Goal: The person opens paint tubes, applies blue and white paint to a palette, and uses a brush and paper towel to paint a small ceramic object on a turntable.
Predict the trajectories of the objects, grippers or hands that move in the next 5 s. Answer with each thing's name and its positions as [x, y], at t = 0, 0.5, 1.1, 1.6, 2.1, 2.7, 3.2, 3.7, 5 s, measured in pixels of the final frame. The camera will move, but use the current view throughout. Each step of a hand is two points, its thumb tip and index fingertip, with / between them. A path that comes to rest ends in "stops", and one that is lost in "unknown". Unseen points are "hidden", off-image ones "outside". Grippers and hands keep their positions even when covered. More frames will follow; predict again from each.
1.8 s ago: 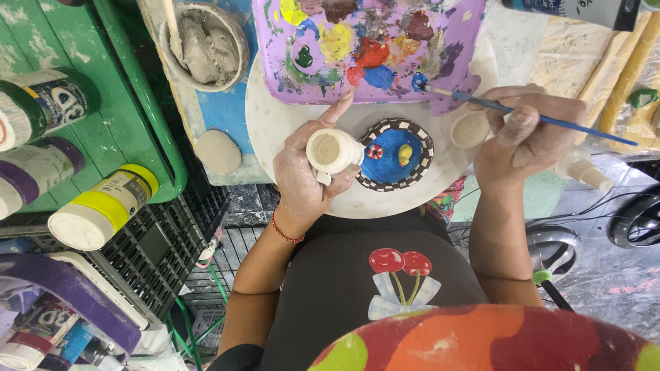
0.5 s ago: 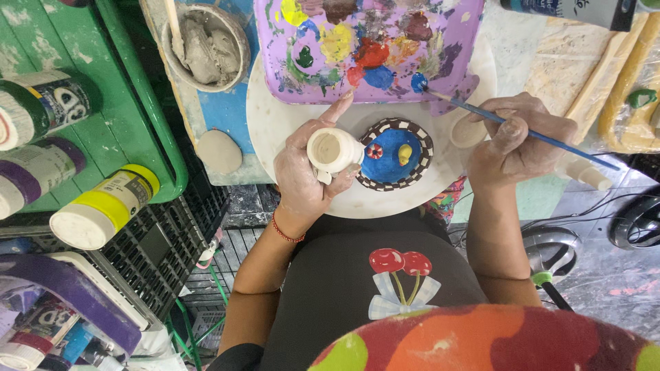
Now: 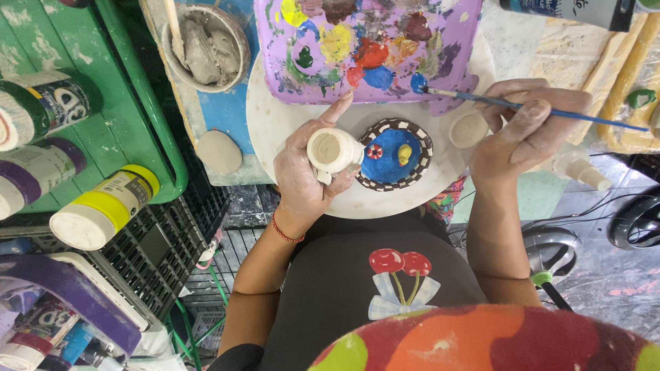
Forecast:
blue paintbrush: [534, 109] [525, 110] [522, 131] [513, 131] [514, 140] [538, 93] [531, 105] [539, 114] [532, 133]
purple palette tray: [366, 43] [366, 43] [366, 43] [366, 43] [366, 43] [366, 43] [366, 43] [366, 43] [363, 58]
right hand: [539, 103]/[528, 98] [533, 109]/[520, 96] [523, 131]/[521, 115] [509, 133]/[511, 115] [506, 136]/[498, 123] [555, 89]/[534, 91] [540, 101]/[535, 98] [542, 109]/[534, 103] [542, 136]/[536, 115]

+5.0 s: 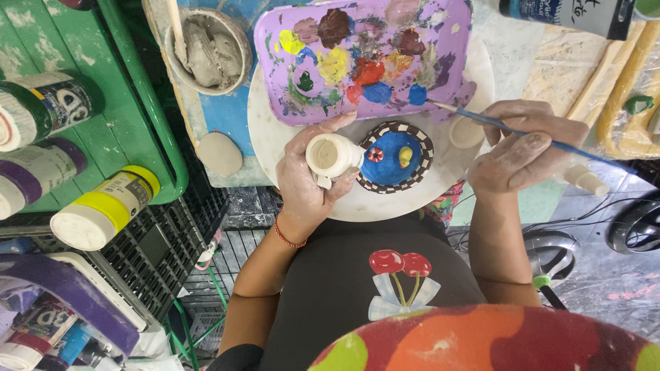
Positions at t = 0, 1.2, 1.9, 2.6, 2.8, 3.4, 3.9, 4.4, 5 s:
blue paintbrush: [529, 136] [529, 109] [536, 113] [527, 178] [559, 169] [595, 263] [588, 279] [632, 277] outside
white paint bottle: [334, 156] [334, 155] [334, 154] [345, 199] [355, 208] [410, 225] [425, 235] [463, 244] [477, 233]
translucent bottle cap: [466, 132] [466, 132] [466, 132] [466, 132] [466, 132] [471, 238] [465, 269] [500, 265] [527, 271]
crumpled white paper towel: [323, 181] [323, 181] [323, 180] [315, 212] [321, 220] [369, 234] [377, 222] [412, 228] [436, 215]
left hand: [358, 165]/[329, 130] [358, 165]/[342, 141] [360, 163]/[338, 135] [370, 211]/[338, 168] [376, 220]/[351, 175] [408, 239]/[406, 184] [415, 239]/[417, 205] [442, 239]/[444, 220] [467, 215]/[466, 212]
right hand: [539, 138]/[533, 119] [544, 102]/[528, 103] [549, 108]/[533, 106] [462, 148]/[518, 140] [468, 136]/[521, 138] [454, 238]/[532, 269] [459, 271]/[525, 306] [483, 276]/[572, 295] [507, 271]/[598, 295]

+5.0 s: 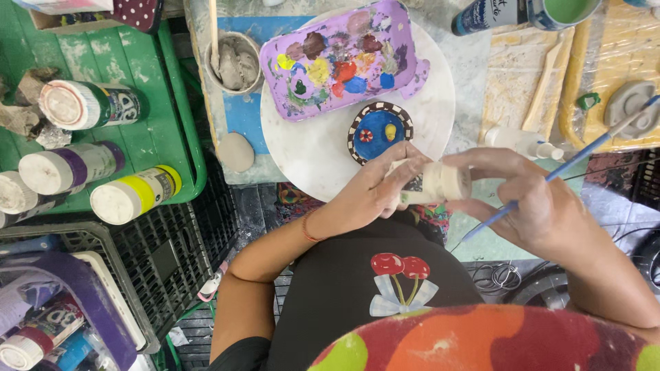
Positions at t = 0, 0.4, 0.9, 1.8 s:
blue paintbrush: [558, 170] [571, 180] [576, 193] [532, 120]
white paint bottle: [430, 182] [436, 174] [455, 178] [465, 84]
translucent bottle cap: [458, 182] [463, 172] [480, 180] [477, 85]
crumpled white paper towel: [397, 173] [399, 167] [411, 178] [349, 174]
left hand: [419, 165]/[424, 173] [426, 162]/[432, 161] [436, 176]/[441, 146] [381, 181]/[348, 129]
right hand: [453, 203]/[509, 187] [469, 199]/[530, 185] [483, 196]/[552, 187] [482, 118]/[508, 106]

